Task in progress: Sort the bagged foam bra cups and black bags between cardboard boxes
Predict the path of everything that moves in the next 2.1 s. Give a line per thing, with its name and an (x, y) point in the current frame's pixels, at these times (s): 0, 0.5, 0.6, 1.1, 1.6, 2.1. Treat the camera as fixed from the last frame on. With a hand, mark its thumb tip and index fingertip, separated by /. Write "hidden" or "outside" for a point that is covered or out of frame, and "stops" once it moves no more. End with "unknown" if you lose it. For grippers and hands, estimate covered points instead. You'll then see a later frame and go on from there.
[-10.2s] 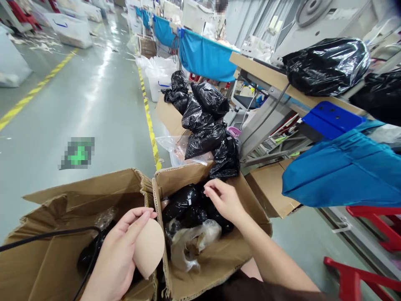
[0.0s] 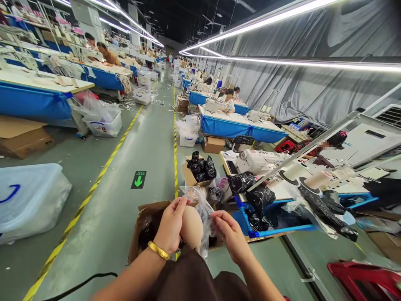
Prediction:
beige foam bra cup: (191, 227) (196, 205) (197, 204) (198, 197) (199, 193) (187, 178)
clear zip bag of beige foam cups: (202, 217) (191, 234) (194, 233) (195, 222) (197, 218) (194, 211)
left hand: (190, 195)/(190, 203) (201, 195)/(198, 193) (201, 193)/(198, 191) (198, 188)/(198, 185) (198, 185)/(198, 183) (188, 178)/(186, 175)
right hand: (215, 219)/(210, 217) (204, 207)/(198, 212) (205, 206)/(198, 211) (204, 201)/(195, 204) (203, 199)/(195, 200) (199, 205)/(202, 210)

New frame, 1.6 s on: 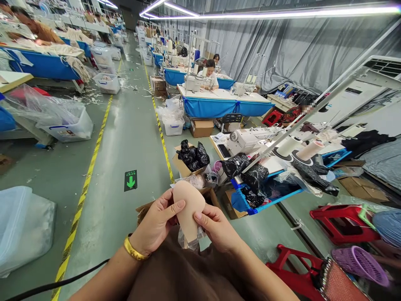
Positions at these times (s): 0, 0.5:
beige foam bra cup: (189, 207) (172, 189)
clear zip bag of beige foam cups: (192, 240) (188, 225)
left hand: (186, 198)/(187, 192) (172, 191)/(170, 184)
right hand: (195, 215)/(185, 214) (192, 219)/(197, 218)

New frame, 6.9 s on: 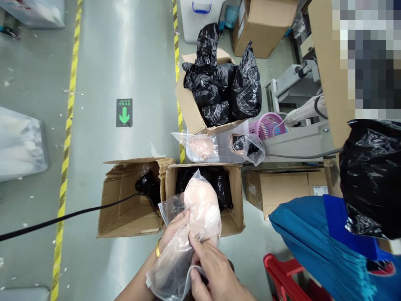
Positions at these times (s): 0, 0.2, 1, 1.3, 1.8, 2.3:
clear zip bag of beige foam cups: (190, 230) (185, 228) (184, 207) (186, 210) (185, 215) (189, 215)
left hand: (192, 210)/(197, 216) (190, 202)/(193, 209) (196, 225)/(194, 236) (194, 237)/(195, 244) (194, 245)/(192, 260) (181, 239)/(187, 246)
right hand: (195, 272)/(190, 236) (198, 266)/(188, 248) (195, 234)/(197, 229) (193, 231)/(195, 237) (202, 252)/(203, 258) (221, 250)/(215, 234)

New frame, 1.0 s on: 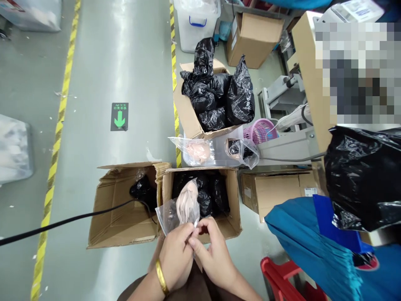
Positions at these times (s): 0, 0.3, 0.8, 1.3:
clear zip bag of beige foam cups: (184, 211) (185, 215) (184, 220) (189, 218)
left hand: (196, 229)/(193, 241) (193, 242)/(194, 250) (194, 250)/(192, 265) (182, 243)/(188, 250)
right hand: (195, 238)/(197, 233) (192, 236)/(194, 242) (202, 257)/(203, 263) (221, 253)/(215, 238)

